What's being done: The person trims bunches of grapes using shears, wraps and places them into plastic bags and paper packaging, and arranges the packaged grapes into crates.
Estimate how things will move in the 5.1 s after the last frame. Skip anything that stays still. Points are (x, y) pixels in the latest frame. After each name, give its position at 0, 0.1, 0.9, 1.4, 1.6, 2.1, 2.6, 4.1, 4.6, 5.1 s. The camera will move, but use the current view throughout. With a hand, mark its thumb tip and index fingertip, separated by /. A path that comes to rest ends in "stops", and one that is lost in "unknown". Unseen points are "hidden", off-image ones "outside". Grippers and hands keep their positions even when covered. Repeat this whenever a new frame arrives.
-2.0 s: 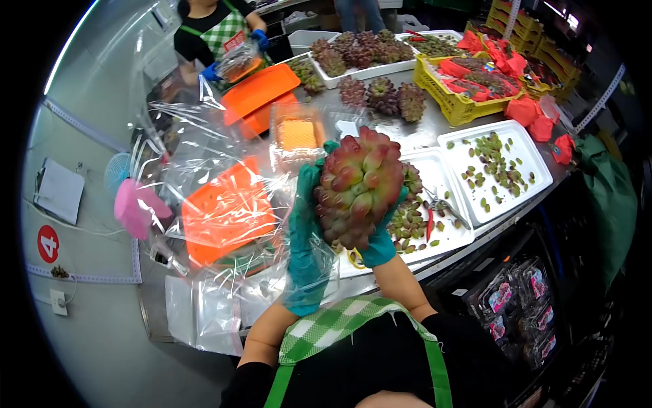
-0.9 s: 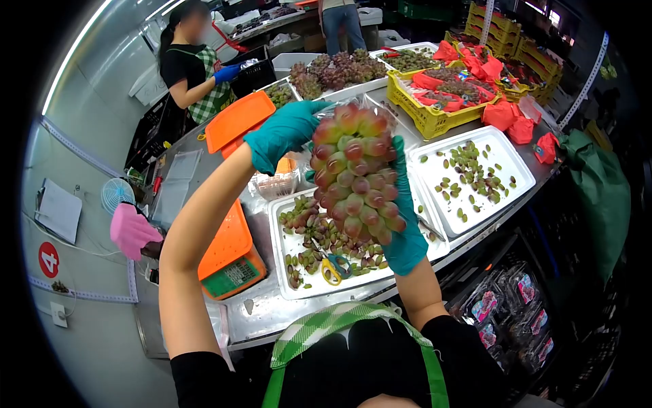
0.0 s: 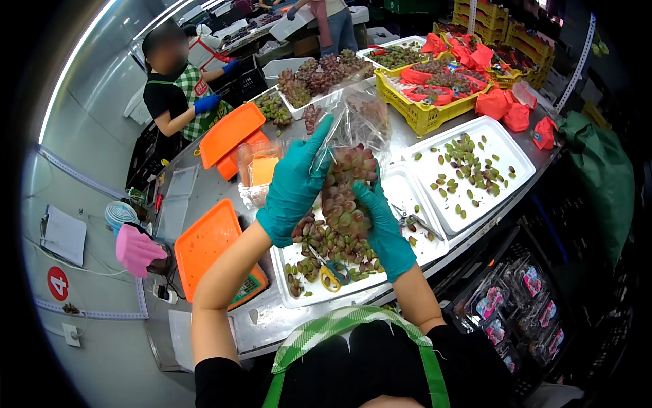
red-green grape bunch: (348, 189) (349, 189) (357, 155) (365, 147) (367, 133) (305, 168) (242, 229) (222, 244) (237, 270) hidden
clear plastic bag: (351, 128) (354, 129) (361, 127) (368, 158) (374, 163) (319, 180) (277, 220) (234, 237) (243, 267) (222, 313)
left hand: (329, 159)/(328, 122) (337, 165)/(339, 127) (351, 196)/(361, 162) (369, 250)/(385, 219) (376, 269)/(391, 239) (264, 190)/(272, 166) (215, 242)/(228, 214) (200, 258)/(215, 232) (205, 273)/(178, 260) unknown
right hand: (356, 184)/(366, 162) (352, 185)/(379, 160) (354, 175)/(395, 146) (375, 171)/(382, 154) (379, 162)/(386, 146) (307, 179)/(314, 143) (289, 271)/(257, 229) (254, 215)/(266, 178) (228, 265)/(224, 247) (230, 288)/(231, 279)

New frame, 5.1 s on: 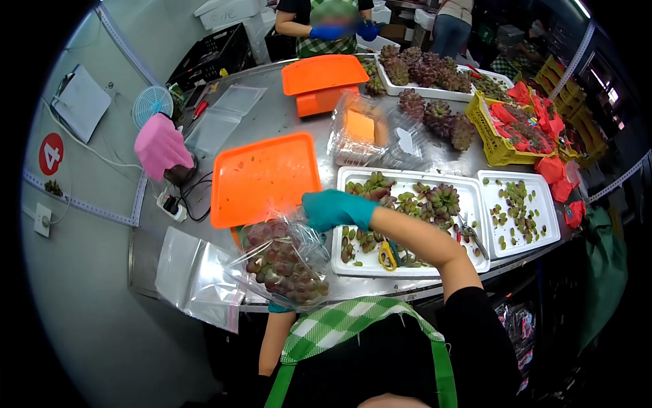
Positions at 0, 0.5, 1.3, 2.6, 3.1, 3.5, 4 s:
clear plastic bag: (283, 257) hidden hidden (265, 172) (266, 171) (270, 174) (269, 168)
clear clamshell box with pink label: (359, 126) (358, 126) (267, 171) (269, 174) (268, 176) (271, 176) (267, 169)
right hand: (313, 231)/(309, 221) (338, 123)/(339, 127) (287, 190)/(283, 189) (291, 177)/(300, 169) (294, 178)/(297, 162) (296, 176)/(304, 141) (291, 182)/(303, 148)

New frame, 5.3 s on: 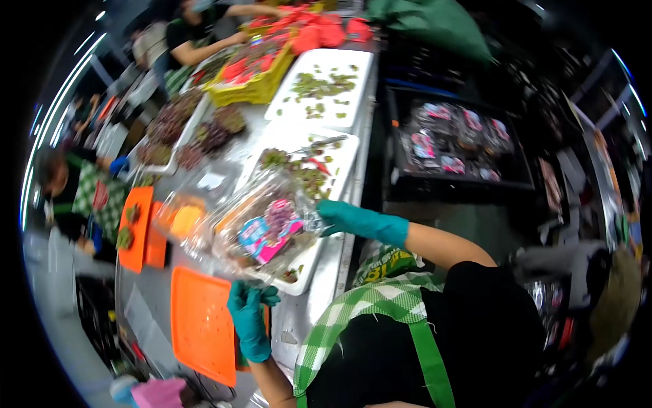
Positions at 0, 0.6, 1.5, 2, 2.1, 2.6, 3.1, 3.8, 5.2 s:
red-green grape bunch: (263, 233) (448, 175) (455, 165) (494, 139) (494, 139) (494, 139) hidden hidden hidden
clear clamshell box with pink label: (265, 228) (451, 171) (458, 162) (498, 136) (498, 136) (498, 136) (498, 136) hidden hidden
large bundle of red paper wrappers: (306, 18) (306, 18) (306, 18) (306, 18) (306, 18) (306, 18) (306, 18) (306, 18) outside
left hand: (257, 287)/(257, 285) (458, 167)/(458, 172) (456, 159)/(452, 164) (516, 142)/(514, 135) (523, 135)/(520, 127) (529, 136)/(524, 125) (489, 70)/(482, 59) (369, 27)/(347, 18) outside
right hand: (319, 208)/(311, 213) (500, 172)/(490, 172) (499, 155)/(496, 167) (506, 166)/(499, 170) (530, 150)/(526, 153) (517, 96)/(512, 90) (496, 79)/(491, 78) outside outside

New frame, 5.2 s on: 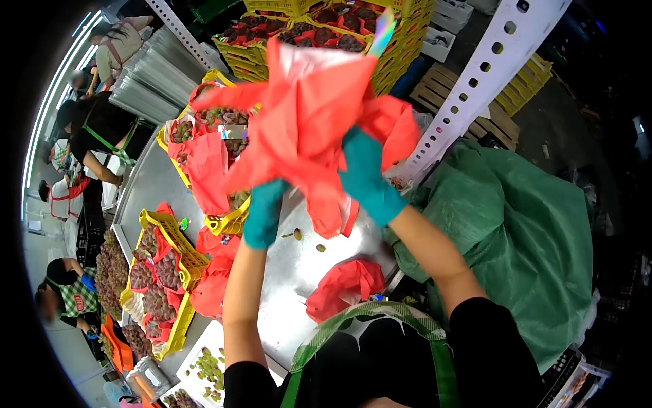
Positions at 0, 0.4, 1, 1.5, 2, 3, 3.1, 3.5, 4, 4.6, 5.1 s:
large bundle of red paper wrappers: (316, 117) (381, 117) (370, 129) (383, 130) (381, 135) (377, 146) (377, 146) (377, 146) (377, 146) hidden hidden
small bundle of red paper wrappers: (216, 280) (216, 280) (216, 280) (216, 280) (220, 281) (248, 272) (260, 241) (332, 244) (303, 217) (370, 133) (378, 131)
left hand: (289, 180)/(293, 162) (337, 109)/(341, 91) (334, 100)/(333, 100) (340, 105)/(338, 102) (233, 261)/(193, 257) (257, 318)/(237, 293) (273, 313)/(237, 292) (325, 294)/(308, 277) (301, 256)/(287, 236) (288, 247)/(281, 232) (272, 257)/(262, 242)
right hand: (319, 151)/(326, 118) (373, 124)/(380, 126) (344, 145)/(347, 144) (358, 145)/(361, 143) (204, 163)/(193, 128) (248, 312)/(216, 273) (259, 274)/(227, 238) (332, 259)/(319, 226) (307, 229)/(309, 199) (380, 131)/(383, 123) (381, 126)/(383, 121)

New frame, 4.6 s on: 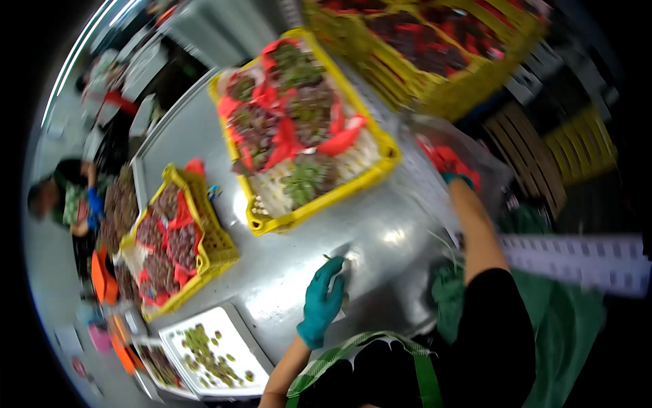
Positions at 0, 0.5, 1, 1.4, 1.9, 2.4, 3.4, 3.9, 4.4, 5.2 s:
left hand: (339, 279)/(339, 261) (319, 284)/(313, 264) (279, 350)/(264, 336) (263, 389)/(250, 381) outside outside outside outside outside outside
right hand: (462, 169)/(468, 160) (462, 161)/(464, 155) (428, 88)/(435, 78) (212, 334)/(197, 328) (260, 379)/(248, 376) (264, 374)/(256, 371) outside outside outside outside

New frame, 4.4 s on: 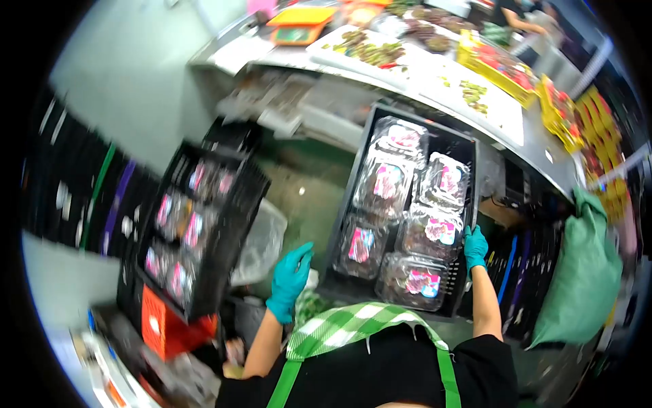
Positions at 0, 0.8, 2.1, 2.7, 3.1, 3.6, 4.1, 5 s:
red paper wrapper with shiny label: hidden hidden (477, 46) (477, 46) (475, 51) (473, 40) (398, 11) (356, 5)
green-purple grape bunch: hidden hidden (477, 39) (477, 39) hidden hidden hidden (367, 29)
left hand: (309, 256)/(309, 246) (250, 151)/(257, 144) (337, 30)/(343, 27) (356, 30)/(362, 30) (355, 34)/(360, 34) (342, 35)/(346, 34) (377, 11)/(380, 8) outside
right hand: (468, 227)/(476, 228) (407, 187)/(431, 184) (392, 58)/(406, 49) (464, 42)/(474, 37) (476, 49)/(479, 43) (471, 38)/(482, 36) (397, 5)/(400, 10) (380, 29)/(369, 23)

